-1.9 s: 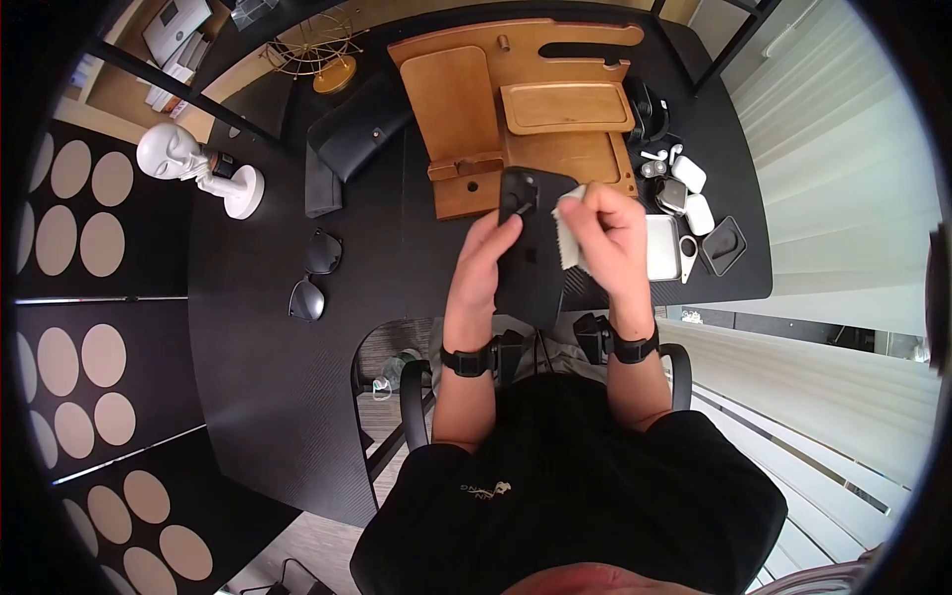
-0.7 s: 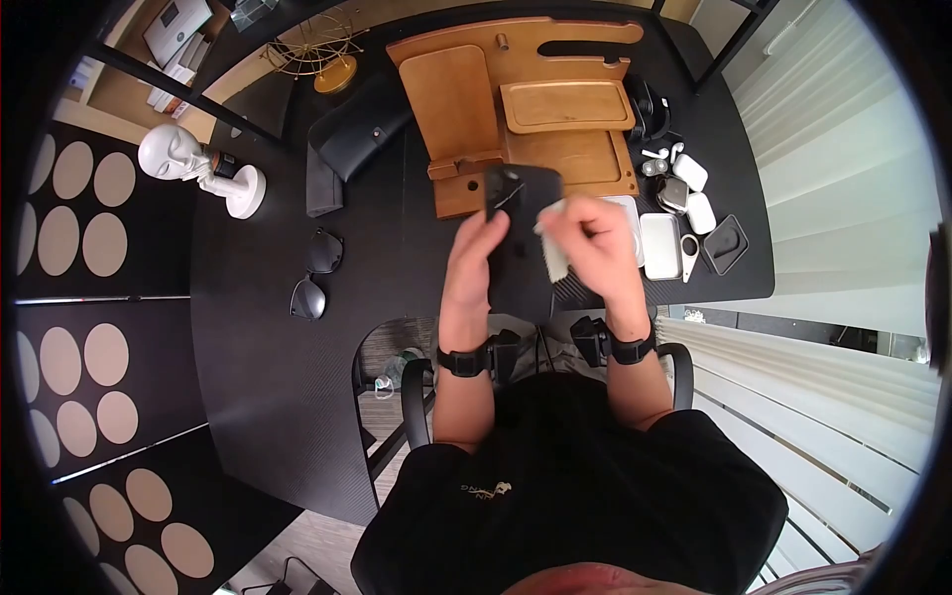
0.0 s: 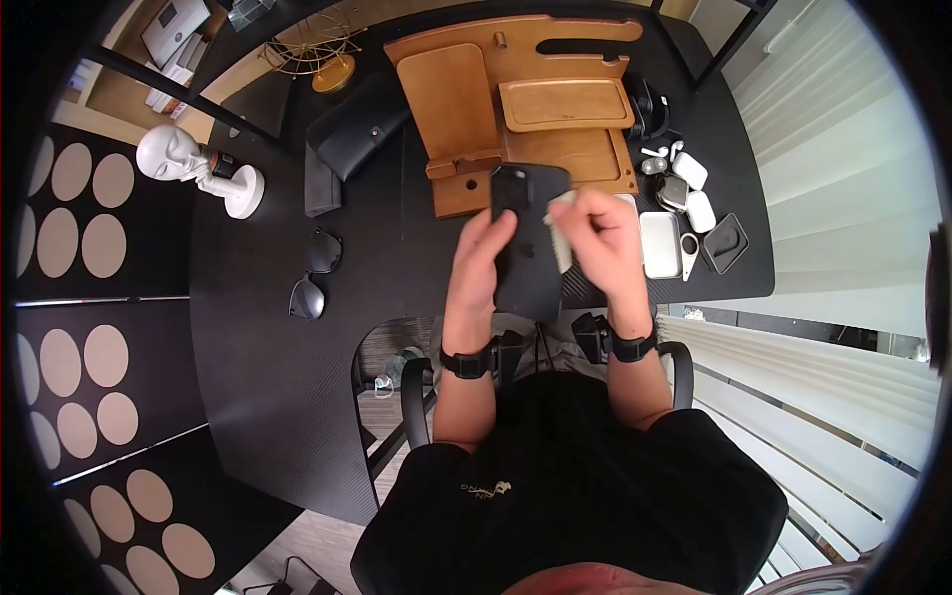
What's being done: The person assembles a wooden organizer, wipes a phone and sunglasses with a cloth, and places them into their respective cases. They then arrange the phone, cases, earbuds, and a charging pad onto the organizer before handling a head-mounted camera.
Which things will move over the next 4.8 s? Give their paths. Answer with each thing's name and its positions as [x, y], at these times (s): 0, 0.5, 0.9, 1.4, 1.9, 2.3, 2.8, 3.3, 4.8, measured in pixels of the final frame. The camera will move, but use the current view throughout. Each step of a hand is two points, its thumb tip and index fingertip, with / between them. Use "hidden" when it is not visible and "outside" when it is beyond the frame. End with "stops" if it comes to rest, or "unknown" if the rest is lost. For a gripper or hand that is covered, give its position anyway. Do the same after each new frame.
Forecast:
black smartphone: [530, 242] [494, 219] [469, 219] [493, 202] [487, 212] [521, 227] [576, 239] [581, 246] [538, 242]
beige cleaning cloth: [561, 232] [537, 260] [518, 265] [555, 225] [533, 279] [539, 275] [607, 230] [607, 209] [557, 209]
left hand: [496, 208]/[522, 201] [456, 201]/[488, 184] [444, 210]/[482, 208] [458, 198]/[474, 187] [471, 233]/[511, 181] [496, 243]/[568, 202] [576, 282]/[587, 217] [588, 295]/[592, 214] [546, 283]/[554, 198]
right hand: [550, 208]/[578, 236] [519, 247]/[562, 258] [510, 287]/[550, 278] [519, 244]/[536, 243] [517, 299]/[541, 275] [517, 287]/[541, 273] [599, 209]/[590, 221] [607, 200]/[605, 202] [569, 195]/[552, 187]

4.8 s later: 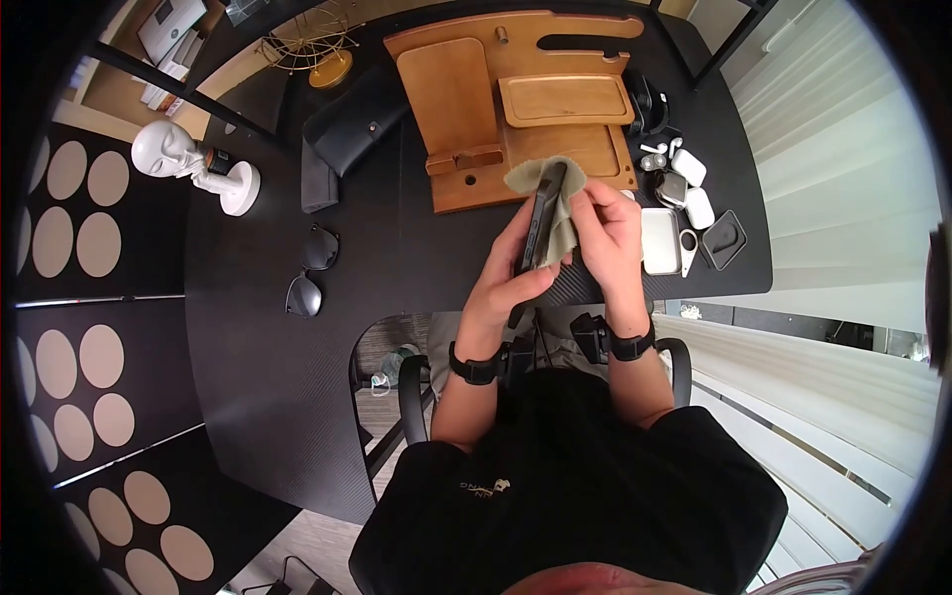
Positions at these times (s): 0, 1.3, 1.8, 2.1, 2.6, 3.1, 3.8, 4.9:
black smartphone: [538, 238] [468, 233] [416, 240] [427, 243] [493, 233] [523, 282] [436, 85] [457, 94]
beige cleaning cloth: [556, 205] [524, 215] [522, 236] stops
left hand: [547, 279]/[554, 194] [430, 236]/[509, 210] [383, 253]/[411, 182] [393, 252]/[452, 205] [456, 228]/[526, 206] [469, 249]/[478, 225] [409, 50]/[405, 34] [447, 42]/[432, 23]
right hand: [570, 190]/[553, 183] [553, 209]/[550, 212] [546, 207]/[553, 201] [525, 238]/[534, 238] [533, 249]/[525, 265] [570, 297]/[598, 293] [589, 234]/[589, 236] [554, 248]/[554, 246]

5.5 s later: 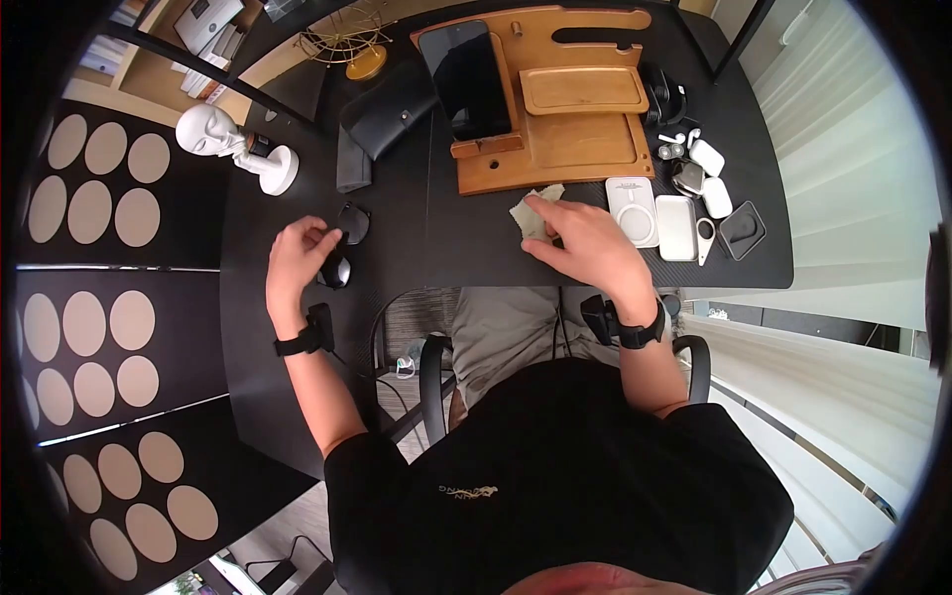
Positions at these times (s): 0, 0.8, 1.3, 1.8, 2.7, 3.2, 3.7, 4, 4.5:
beige cleaning cloth: [534, 214] [549, 211] [568, 218] [566, 217] [556, 246] [557, 242] [560, 246] [583, 223] [583, 223]
black sunglasses: [344, 247] [509, 217] [556, 215] [550, 230] [563, 220] [562, 234] [563, 241] [565, 250] [558, 246]
left hand: [335, 234]/[324, 230] [497, 219]/[487, 213] [555, 239]/[542, 235] [561, 248]/[549, 236] [570, 253]/[565, 240] [580, 256]/[572, 246] [581, 263]/[578, 247] [578, 266]/[576, 252] [574, 260]/[563, 252]
right hand: [533, 242]/[534, 206] [548, 208]/[555, 200] [571, 215]/[575, 212] [579, 215]/[576, 205] [565, 238]/[564, 232] [566, 231]/[568, 225] [570, 243]/[568, 225] [587, 222]/[586, 216] [587, 218]/[589, 209]

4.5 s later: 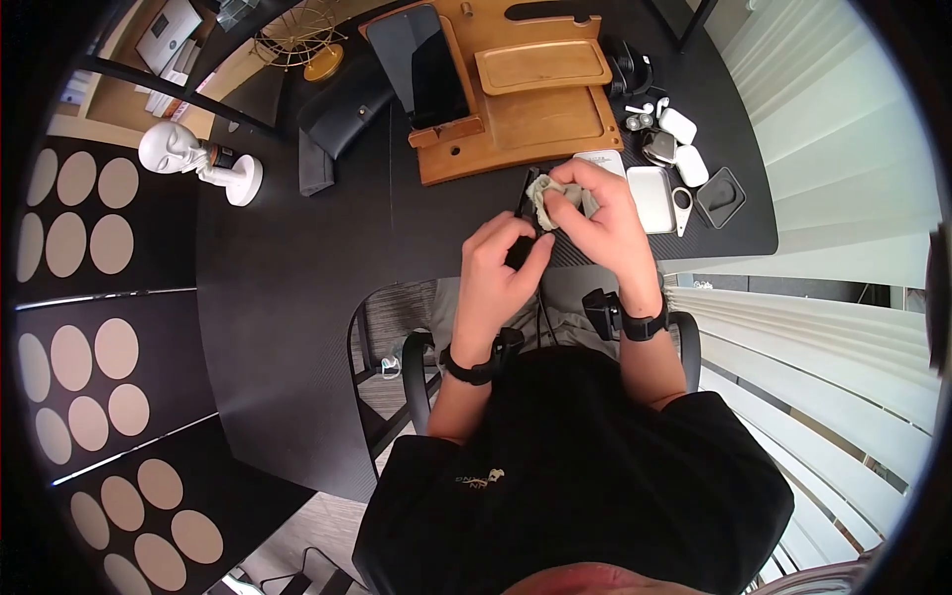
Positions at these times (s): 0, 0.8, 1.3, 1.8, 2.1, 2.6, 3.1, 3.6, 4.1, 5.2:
beige cleaning cloth: [549, 202] [532, 226] [532, 227] [534, 223] [526, 220] [525, 222] [580, 184] [576, 186] [561, 168] [549, 211]
black sunglasses: [524, 228] [519, 214] [522, 215] [522, 214] [526, 218] [527, 218] [548, 231] [538, 222] [563, 244] [515, 230]
left hand: [542, 241]/[530, 234] [535, 241]/[523, 233] [540, 241]/[531, 233] [540, 244]/[531, 231] [553, 241]/[541, 231] [554, 240]/[542, 230] [545, 236]/[547, 238] [531, 224]/[540, 225] [553, 246]/[556, 256] [474, 227]/[482, 205]
right hand: [552, 195]/[553, 186] [535, 227]/[534, 224] [537, 223]/[537, 219] [538, 225]/[542, 218] [532, 217]/[535, 206] [531, 218]/[534, 210] [583, 161]/[573, 163] [585, 161]/[570, 164] [569, 163]/[550, 174] [547, 200]/[533, 212]

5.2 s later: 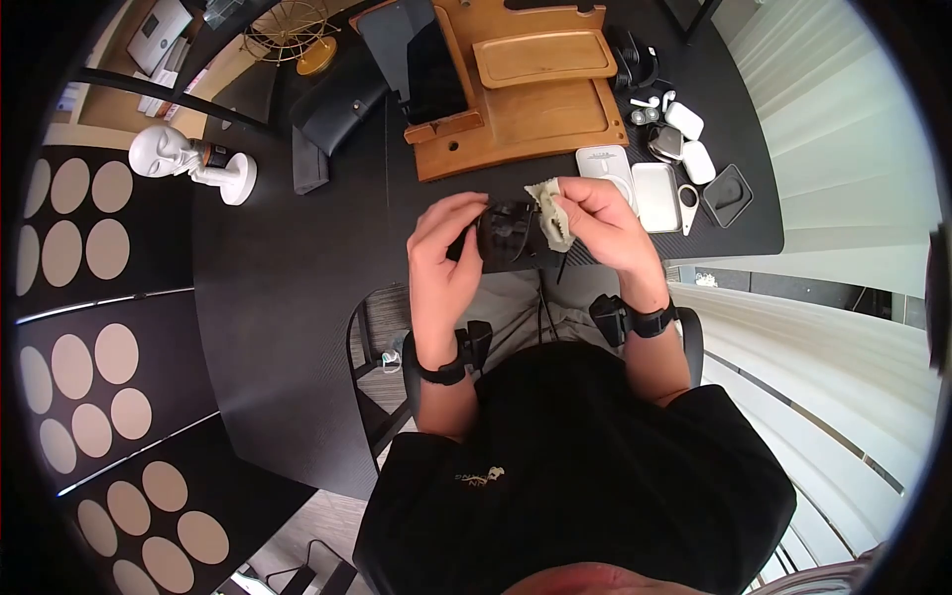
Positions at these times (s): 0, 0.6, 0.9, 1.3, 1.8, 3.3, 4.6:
beige cleaning cloth: [550, 213] [553, 234] [544, 238] [536, 248] [538, 255] [580, 181] [539, 182]
black sunglasses: [515, 232] [506, 223] [504, 220] [485, 224] [401, 206] [496, 202] [510, 212]
left hand: [472, 229]/[480, 206] [479, 211]/[486, 191] [484, 207]/[490, 187] [456, 196]/[465, 180] [398, 197]/[389, 175] [498, 197]/[498, 185] [520, 209]/[517, 193]
right hand: [549, 201]/[534, 214] [541, 205]/[532, 205] [530, 219]/[530, 228] [518, 240]/[529, 244] [525, 245]/[536, 250] [592, 150]/[586, 160] [532, 176]/[562, 197]

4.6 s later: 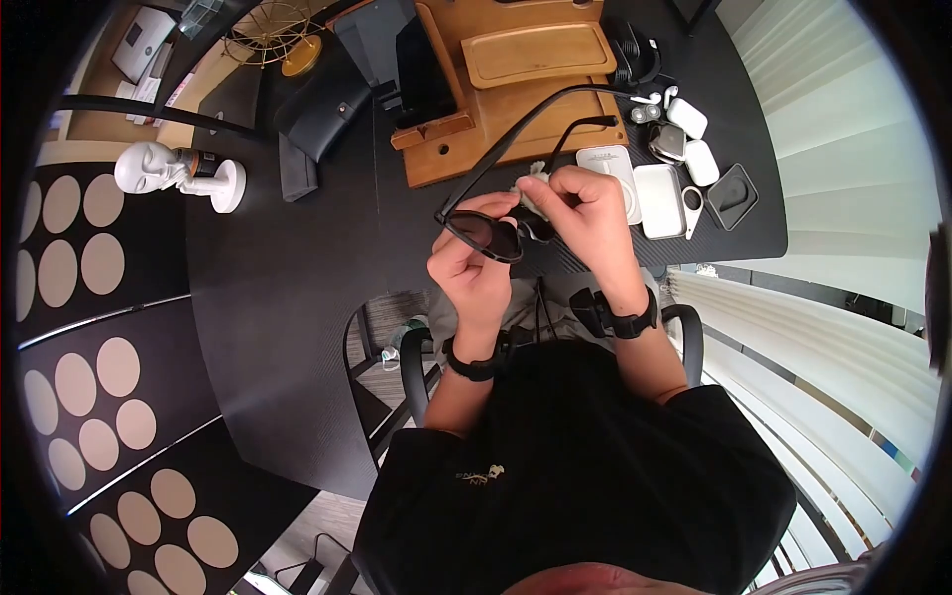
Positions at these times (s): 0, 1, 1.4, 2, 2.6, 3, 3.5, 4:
beige cleaning cloth: [534, 190] [555, 180] [598, 160] [644, 155] [546, 183] [542, 183] [544, 202] [548, 186]
black sunglasses: [503, 226] [510, 238] [502, 229] [485, 217] [539, 220] [538, 216] [542, 231] [550, 232]
left hand: [514, 222]/[510, 206] [521, 230]/[519, 218] [507, 225]/[509, 215] [487, 214]/[489, 204] [528, 227]/[527, 195] [527, 230]/[535, 184] [534, 235]/[530, 177] [556, 252]/[530, 177]
right hand: [526, 185]/[558, 206] [549, 179]/[578, 206] [603, 148]/[603, 162] [660, 151]/[643, 151] [544, 205]/[544, 213] [541, 205]/[539, 211] [547, 214]/[543, 219] [557, 200]/[558, 215]

